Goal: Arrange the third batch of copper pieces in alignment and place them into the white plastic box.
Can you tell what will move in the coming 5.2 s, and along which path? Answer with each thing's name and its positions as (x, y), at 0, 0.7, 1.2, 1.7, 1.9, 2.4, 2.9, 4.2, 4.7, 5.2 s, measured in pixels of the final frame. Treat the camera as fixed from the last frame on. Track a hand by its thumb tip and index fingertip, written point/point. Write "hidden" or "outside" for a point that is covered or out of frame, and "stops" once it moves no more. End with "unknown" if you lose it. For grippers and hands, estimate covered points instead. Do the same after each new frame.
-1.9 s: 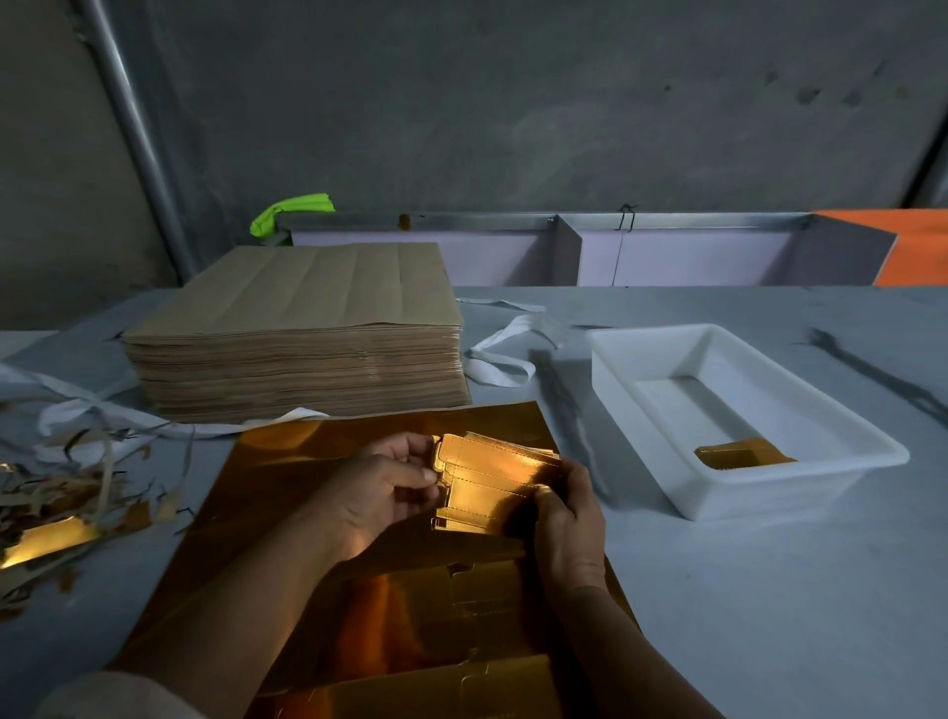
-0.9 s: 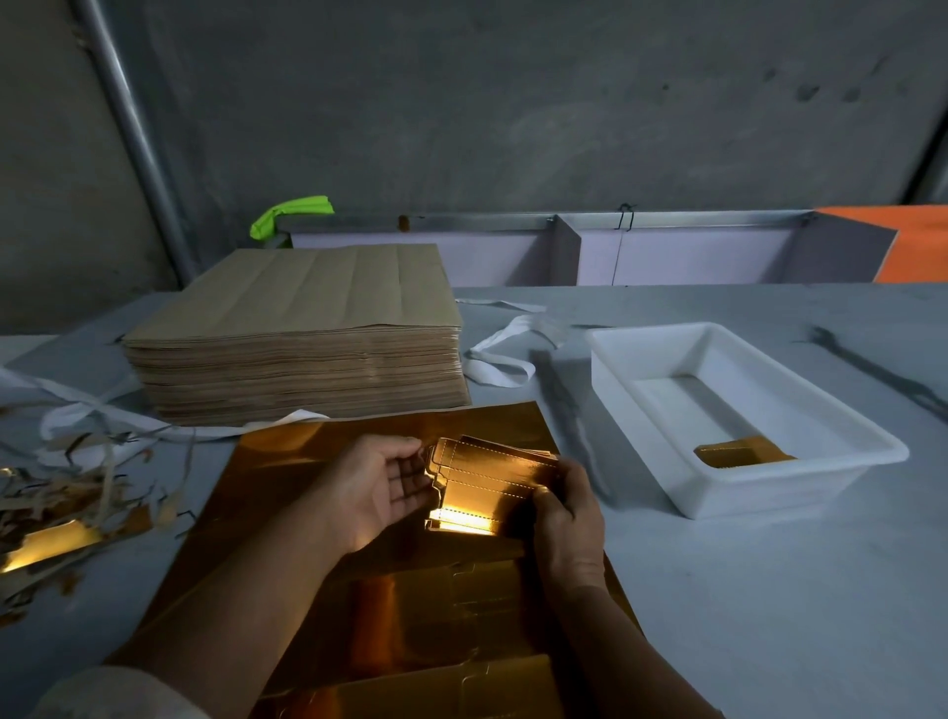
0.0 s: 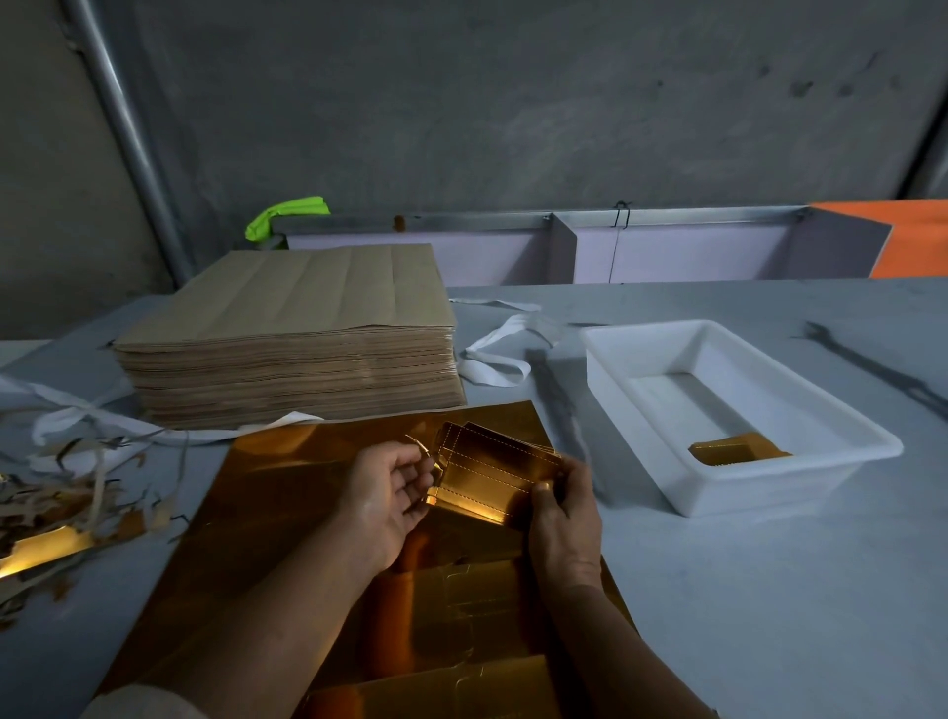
stack of small copper pieces: (492, 474) (492, 474) (495, 475) (503, 465) (501, 466) (496, 468) (492, 474) (399, 505) (413, 507) (447, 499)
thin copper trim scrap: (424, 451) (415, 444) (415, 446) (406, 466) (417, 460) (420, 464) (405, 480) hidden hidden hidden
left hand: (420, 451)/(429, 453) (436, 456)/(431, 452) (437, 462)/(440, 462) (424, 504)/(426, 484) (437, 493)/(441, 476) (424, 490)/(433, 482) (412, 502)/(419, 493) (339, 512)/(329, 446) (369, 497)/(369, 468) (404, 490)/(401, 459)
right hand: (546, 475)/(542, 455) (546, 475)/(542, 455) (546, 479)/(545, 456) (552, 477)/(552, 456) (552, 476)/(551, 456) (550, 475)/(549, 453) (545, 473)/(543, 455) (455, 487)/(436, 475) (454, 508)/(432, 489) (467, 451)/(474, 459)

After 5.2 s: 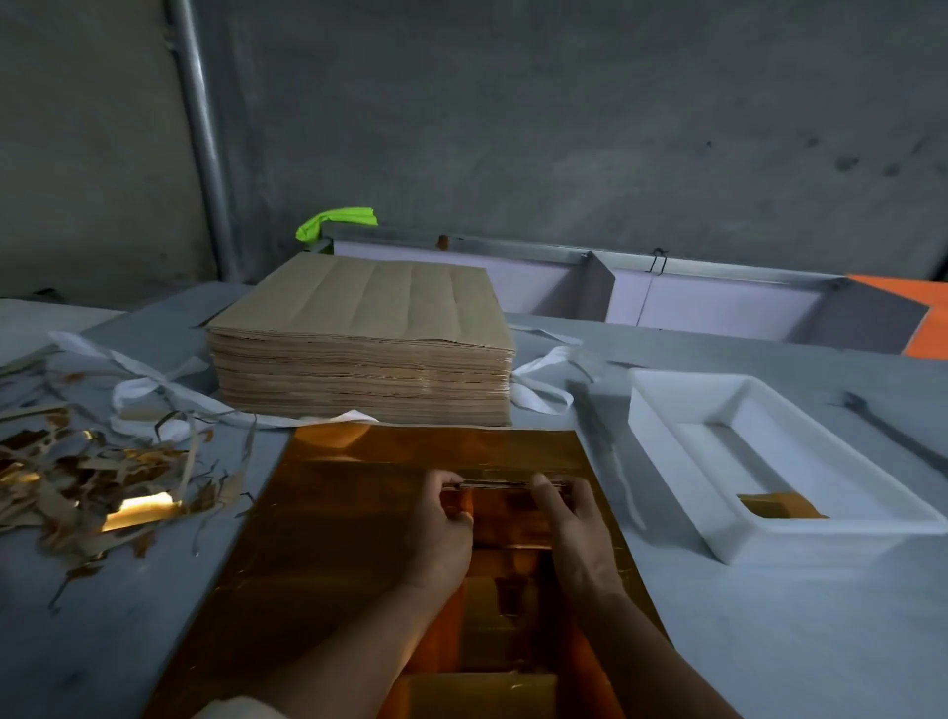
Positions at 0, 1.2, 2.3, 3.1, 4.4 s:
stack of small copper pieces: (507, 513) (512, 517) (522, 471) (556, 516) (575, 514)
left hand: (464, 499)/(465, 469) (479, 467)/(473, 485) (538, 468)/(520, 461) (567, 503)/(533, 483) (561, 524)/(556, 504)
right hand: (533, 471)/(535, 479) (539, 516)/(542, 491) (631, 456)/(580, 474) (579, 492)/(567, 501) (612, 481)/(597, 479)

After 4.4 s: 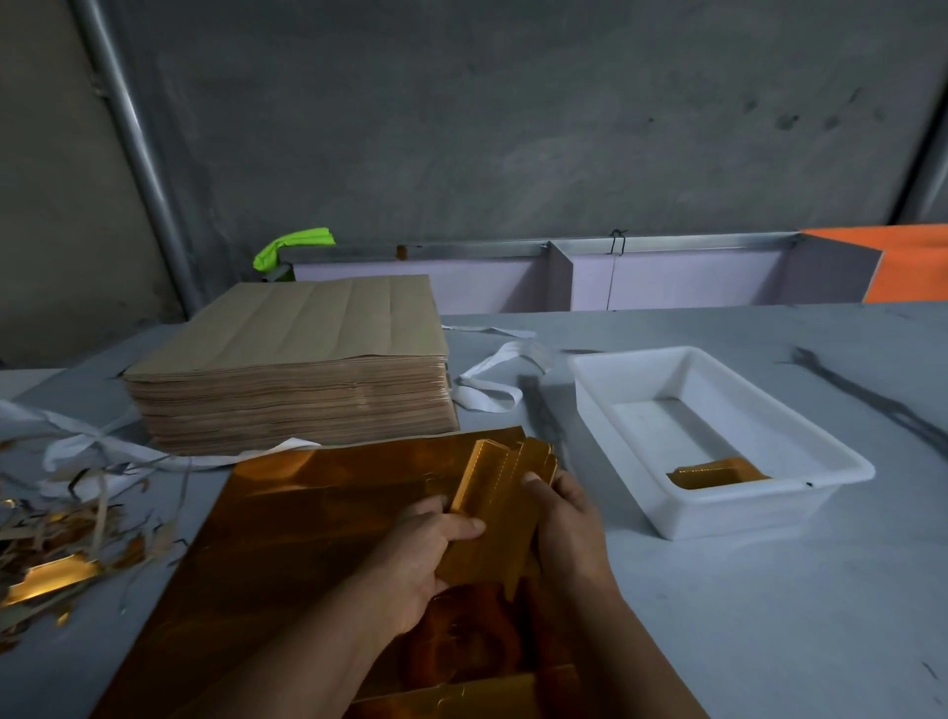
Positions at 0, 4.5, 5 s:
stack of small copper pieces: (498, 513) (722, 476) (722, 476)
left hand: (485, 526)/(483, 505) (695, 421)/(712, 412) (585, 439)/(609, 432)

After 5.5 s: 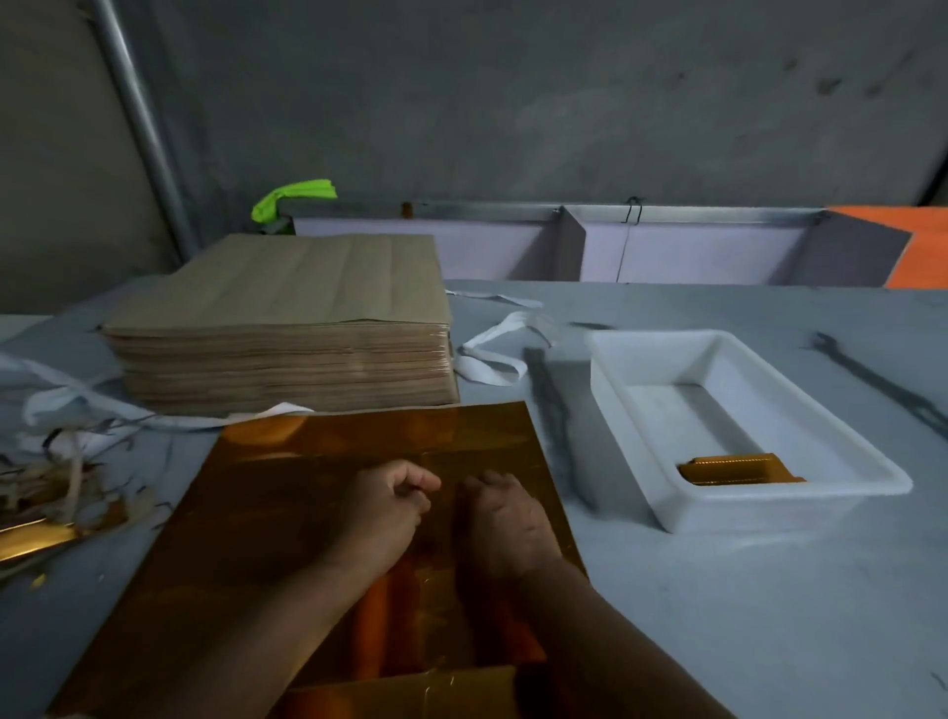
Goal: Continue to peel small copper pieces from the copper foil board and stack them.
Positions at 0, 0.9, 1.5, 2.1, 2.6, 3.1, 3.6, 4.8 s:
left hand: (421, 492)/(443, 481) outside/(561, 637) outside/(564, 636) (622, 667)/(607, 602) (605, 629)/(611, 624) (590, 625)/(623, 604) (560, 564)/(589, 585) (529, 528)/(547, 531)
right hand: (454, 509)/(452, 493) (596, 515)/(581, 530) (593, 515)/(578, 539) (624, 507)/(590, 522) (626, 504)/(591, 521) (625, 505)/(588, 523) (615, 507)/(585, 525) (540, 485)/(502, 511)

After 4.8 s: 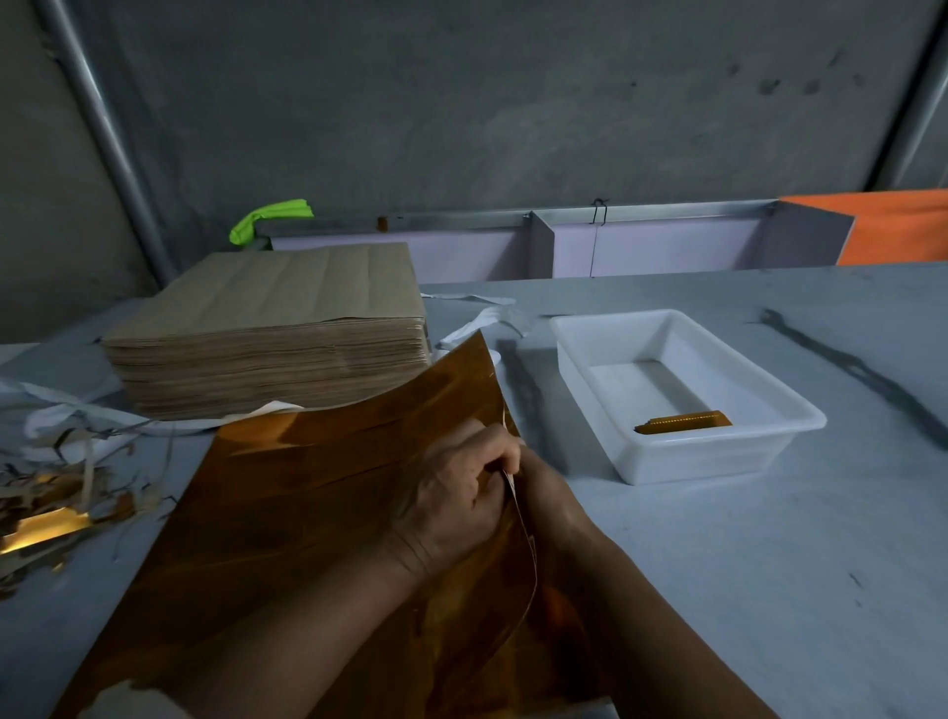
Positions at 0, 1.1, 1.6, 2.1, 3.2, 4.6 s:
small die-cut copper piece: hidden hidden (491, 548) (491, 539) (494, 516) (463, 507)
left hand: (494, 470)/(509, 470) (478, 520)/(437, 460) (496, 587)/(439, 476) (488, 589)/(424, 466) (482, 562)/(447, 480) (422, 490)/(423, 491)
right hand: (509, 445)/(477, 469) (507, 489)/(502, 497) (505, 523)/(508, 507) (514, 513)/(519, 518) (543, 511)/(534, 508) (535, 492)/(529, 507)

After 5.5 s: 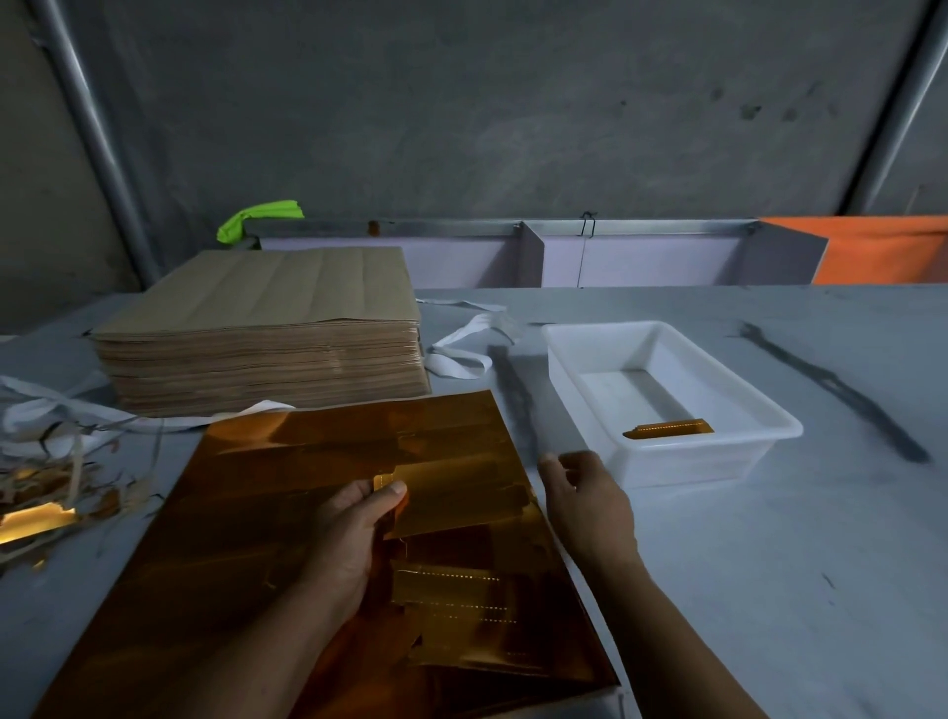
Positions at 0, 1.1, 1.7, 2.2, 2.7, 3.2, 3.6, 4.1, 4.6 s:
small die-cut copper piece: (456, 497) (489, 498) (492, 498) (536, 493) (603, 501) (586, 486) (589, 459) (616, 509) (616, 509)
left hand: (403, 488)/(407, 488) (405, 483)/(414, 513) (425, 502)/(436, 527) (411, 499)/(426, 522) (401, 495)/(416, 512) (406, 496)/(418, 514) (408, 499)/(422, 516) (406, 498)/(420, 513) (409, 473)/(419, 479)
right hand: (541, 450)/(546, 460) (560, 469)/(545, 458) (555, 467)/(543, 458) (614, 485)/(598, 470) (653, 520)/(648, 510) (645, 497)/(658, 445) (637, 470)/(649, 432) (538, 487)/(521, 478) (449, 594)/(437, 590)

